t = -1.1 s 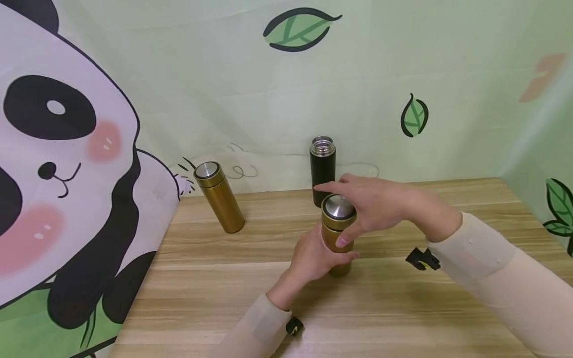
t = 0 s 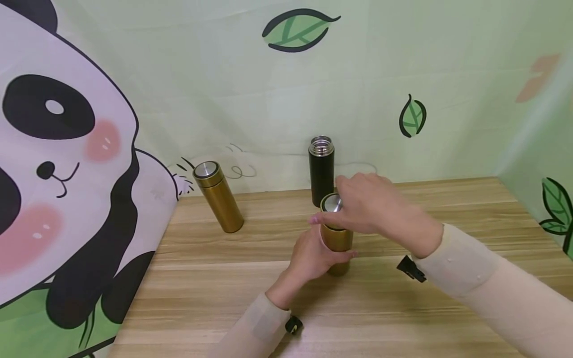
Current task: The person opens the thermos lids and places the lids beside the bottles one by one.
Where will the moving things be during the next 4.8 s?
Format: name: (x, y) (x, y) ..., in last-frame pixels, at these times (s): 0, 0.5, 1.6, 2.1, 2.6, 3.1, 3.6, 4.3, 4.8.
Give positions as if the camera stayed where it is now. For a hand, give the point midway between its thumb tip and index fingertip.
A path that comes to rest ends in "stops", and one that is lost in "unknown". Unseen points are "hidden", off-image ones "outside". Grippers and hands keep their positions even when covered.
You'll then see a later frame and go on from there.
gold thermos lid: (333, 207) (331, 207) (332, 211) (333, 209) (338, 199) (352, 193) (373, 197) (378, 224) (375, 240)
right hand: (322, 210) (321, 213) (322, 213) (322, 211) (325, 204) (337, 198) (355, 202) (359, 223) (359, 235)

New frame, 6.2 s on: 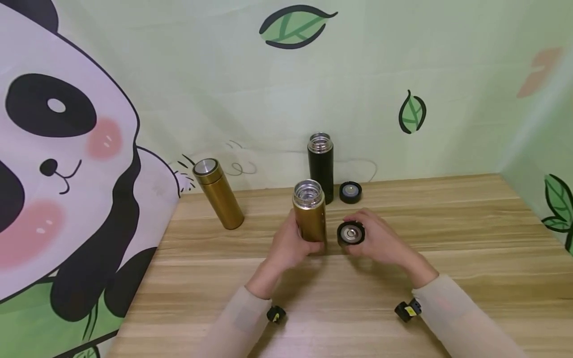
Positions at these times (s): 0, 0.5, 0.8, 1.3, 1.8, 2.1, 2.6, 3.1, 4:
gold thermos bottle: (311, 219) (286, 199) (278, 190) (269, 184) (265, 180) (263, 180) stops
gold thermos lid: (351, 235) (327, 216) (316, 209) (302, 203) (295, 198) (291, 198) stops
left hand: (311, 226) (288, 209) (280, 202) (271, 196) (266, 190) (265, 188) (262, 184) (262, 182) (258, 197)
right hand: (338, 229) (318, 212) (307, 205) (295, 199) (289, 195) (286, 194) (284, 192) (283, 189) (278, 196)

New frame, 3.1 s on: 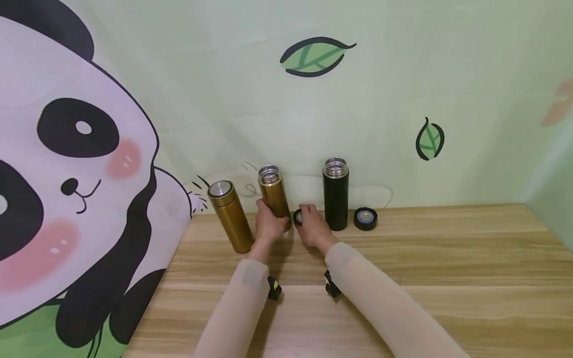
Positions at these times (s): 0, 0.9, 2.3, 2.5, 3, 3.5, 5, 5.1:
gold thermos bottle: (233, 224) (233, 224) (233, 222) (233, 222) (235, 225) (246, 229) (317, 245) (323, 247)
gold thermos lid: (222, 193) (222, 193) (221, 193) (221, 193) (225, 193) (235, 197) (313, 209) (319, 210)
left hand: (274, 205) (270, 221) (236, 219) (236, 218) (238, 218) (249, 224) (316, 237) (321, 239)
right hand: (295, 212) (290, 219) (252, 227) (253, 227) (256, 227) (261, 228) (321, 239) (327, 241)

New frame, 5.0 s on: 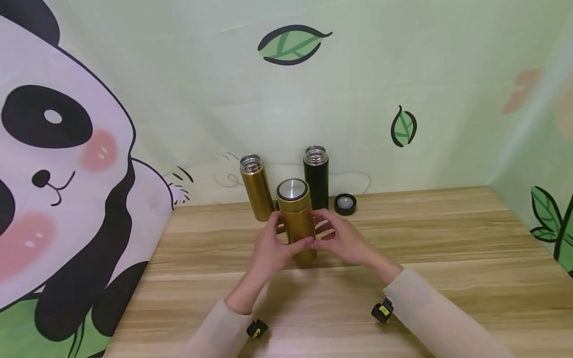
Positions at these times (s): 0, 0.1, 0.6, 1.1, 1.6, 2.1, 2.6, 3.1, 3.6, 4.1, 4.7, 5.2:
gold thermos bottle: (299, 230) (304, 232) (327, 240) (332, 249) stops
gold thermos lid: (294, 195) (299, 196) (324, 207) (330, 216) (333, 218) (333, 217) (333, 218) (333, 217) (331, 218) stops
left hand: (297, 222) (302, 224) (325, 232) (329, 239) (329, 239) (332, 238) (333, 236) (334, 233) (334, 232) (334, 232) (335, 235) (334, 239)
right hand: (303, 224) (308, 226) (327, 236) (331, 244) (331, 246) (339, 241) (338, 223) (323, 215) (316, 216) (318, 224) stops

